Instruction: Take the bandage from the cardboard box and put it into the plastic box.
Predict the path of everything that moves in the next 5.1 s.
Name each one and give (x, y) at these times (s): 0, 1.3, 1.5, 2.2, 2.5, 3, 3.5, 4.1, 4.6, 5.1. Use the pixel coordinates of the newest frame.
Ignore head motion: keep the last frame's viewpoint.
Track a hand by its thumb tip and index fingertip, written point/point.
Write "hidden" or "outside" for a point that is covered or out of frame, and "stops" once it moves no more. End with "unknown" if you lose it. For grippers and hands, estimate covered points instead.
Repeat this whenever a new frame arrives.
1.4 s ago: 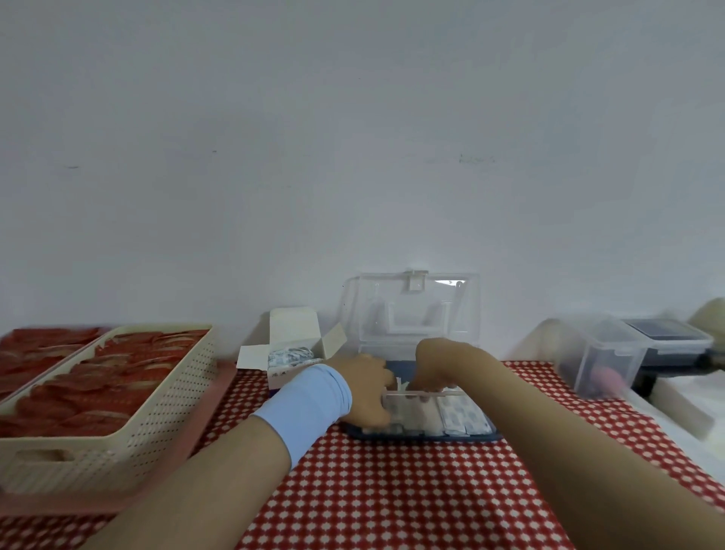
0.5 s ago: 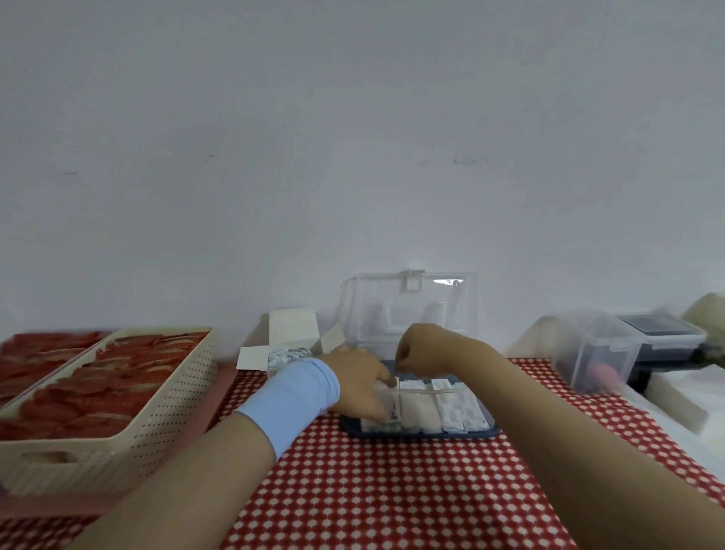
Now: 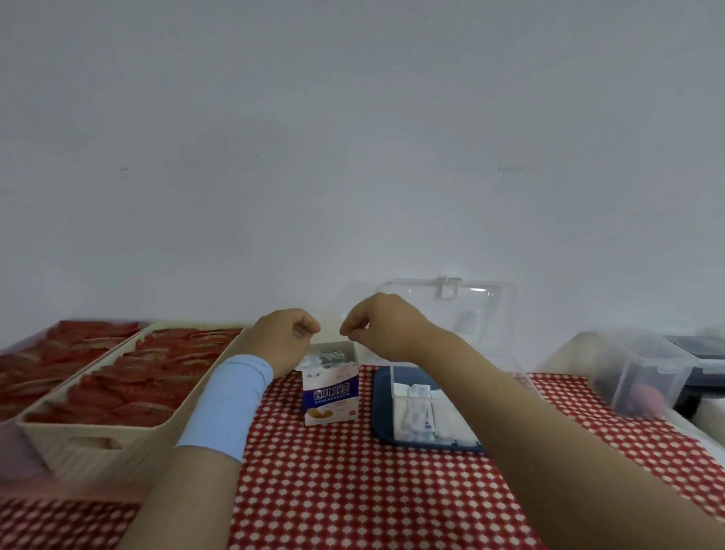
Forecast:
stack of white wrapped bandages: hidden (332, 335) (326, 333) (301, 326) (302, 324) (314, 323) (327, 332) (329, 325) (327, 325) (335, 326)
left hand: (305, 337)/(324, 337) (333, 325)/(332, 330) (327, 320)/(344, 321) (310, 314)/(304, 322) (313, 316)/(304, 319) (327, 314)/(315, 323) (333, 324)/(323, 325) (324, 309)/(344, 308) (325, 303)/(347, 307) (336, 313)/(352, 311)
right hand: (353, 330)/(340, 333) (341, 314)/(334, 315) (333, 307)/(323, 307) (342, 357)/(334, 359) (349, 337)/(337, 343) (354, 317)/(342, 309) (338, 309)/(332, 302) (339, 302)/(331, 293) (312, 367)/(329, 332) (320, 369)/(349, 334)

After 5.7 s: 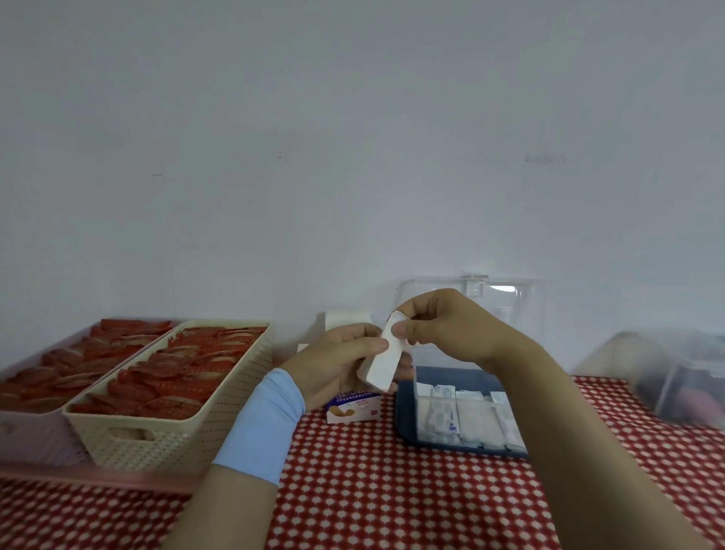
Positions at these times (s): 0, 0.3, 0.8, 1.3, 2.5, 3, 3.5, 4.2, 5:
stack of white wrapped bandages: (385, 352) (406, 339) (449, 345) (430, 386) (442, 405) (441, 408) stops
left hand: (388, 344)/(399, 341) (407, 343)/(409, 343) (445, 354)/(444, 355) (414, 364)/(436, 371) (438, 403)/(426, 407) (442, 407)/(425, 409) (435, 410)/(425, 404) (439, 413)/(444, 398) (431, 408)/(431, 402)
right hand: (395, 326)/(389, 330) (415, 321)/(412, 321) (456, 337)/(453, 332) (434, 380)/(439, 379) (445, 396)/(468, 386) (457, 397)/(468, 391) (468, 388)/(477, 389) (470, 399)/(474, 399) (463, 385)/(457, 384)

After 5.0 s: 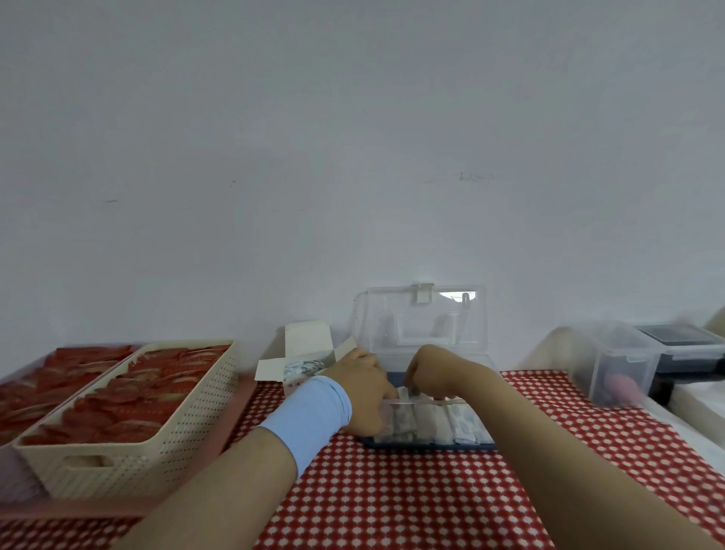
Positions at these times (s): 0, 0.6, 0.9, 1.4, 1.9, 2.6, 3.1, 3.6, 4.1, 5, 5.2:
stack of white wrapped bandages: (399, 414) (398, 416) (401, 413) (382, 408) stops
stack of blue-and-white wrapped bandages: hidden hidden hidden hidden hidden (303, 346) (265, 331) (275, 325) (291, 326) (298, 331) (298, 332)
left hand: (386, 411)/(387, 405) (389, 415)/(389, 408) (392, 413)/(399, 400) (304, 345)/(317, 341) (296, 356)/(305, 346) (308, 341)/(304, 347) (269, 323)/(273, 323) (275, 326)/(271, 331) (292, 328)/(285, 332) (292, 318)/(314, 314) (299, 312)/(323, 316)
right hand: (418, 387)/(413, 386) (410, 389)/(420, 396) (416, 399)/(422, 394) (363, 331)/(349, 337) (316, 360)/(311, 364) (310, 319)/(296, 322) (311, 366)/(303, 371) (323, 326)/(320, 327) (309, 311)/(305, 313) (297, 307)/(296, 290) (300, 308)/(298, 288)

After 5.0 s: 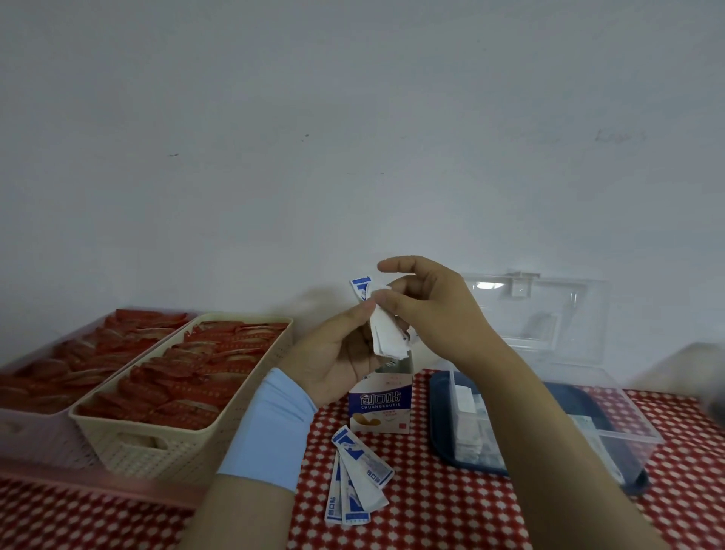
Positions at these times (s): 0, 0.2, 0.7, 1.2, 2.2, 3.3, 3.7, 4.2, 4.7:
stack of blue-and-white wrapped bandages: (379, 320) (381, 321) (413, 330) (435, 341) (551, 354) (543, 441) (541, 442) (538, 443) hidden
left hand: (375, 303)/(399, 300) (385, 296)/(411, 304) (405, 308)/(426, 312) (427, 321)/(450, 323) (509, 339)/(507, 347) (526, 445)/(507, 443) (523, 444)/(498, 439) (520, 419)/(523, 409) (374, 416)/(396, 424)
right hand: (379, 290)/(379, 269) (384, 291)/(380, 266) (391, 383)/(411, 290) (413, 398)/(442, 359) (552, 330)/(547, 336) (533, 394)/(535, 401) (527, 397)/(536, 409) (532, 400)/(530, 398) (414, 392)/(405, 402)

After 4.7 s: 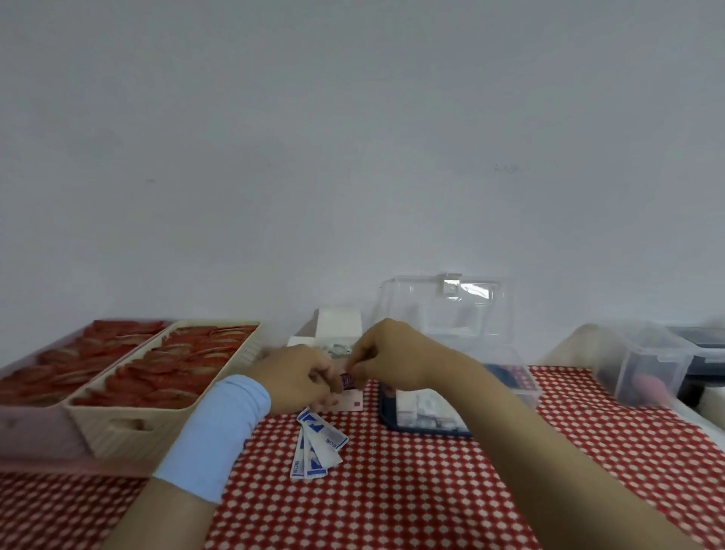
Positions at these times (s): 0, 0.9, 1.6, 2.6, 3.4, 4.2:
bunch of blue-printed wrapped bandages: (316, 446) (304, 433) (315, 327) (298, 329) (293, 309) (339, 335)
left hand: (326, 390)/(344, 395) (310, 428)/(308, 397) (312, 316)/(322, 317) (306, 316)/(298, 326) (298, 297)/(292, 307) (334, 319)/(350, 327)
right hand: (356, 369)/(350, 377) (307, 448)/(311, 432) (316, 332)/(325, 324) (350, 336)/(337, 337) (375, 265)/(363, 263) (362, 303)/(351, 301)

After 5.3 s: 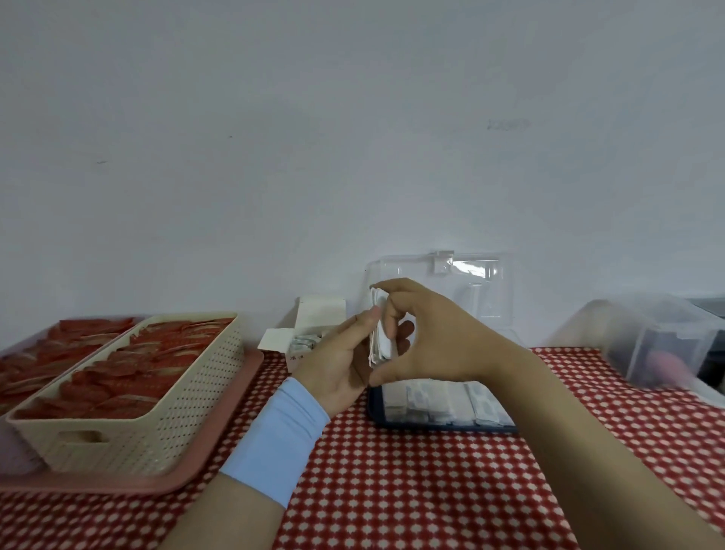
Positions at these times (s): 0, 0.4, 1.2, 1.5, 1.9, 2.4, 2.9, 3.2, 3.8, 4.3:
bunch of blue-printed wrapped bandages: (379, 329) (384, 328) (398, 350) (402, 337) (441, 313) (465, 378) (461, 390) (464, 395) (467, 395) hidden
left hand: (379, 304)/(399, 312) (380, 304)/(404, 310) (401, 337)/(413, 339) (393, 348)/(395, 342) (431, 325)/(429, 323) (449, 393)/(434, 398) (450, 404)/(424, 408) (450, 399)/(439, 393) (466, 400)/(466, 383) (479, 401)/(485, 375)
right hand: (371, 381)/(395, 340) (369, 372)/(395, 342) (409, 323)/(401, 325) (413, 317)/(408, 316) (448, 304)/(440, 303) (465, 357)/(462, 351) (459, 376)/(462, 365) (457, 373)/(470, 365) (485, 364)/(491, 361) (490, 359)/(493, 360)

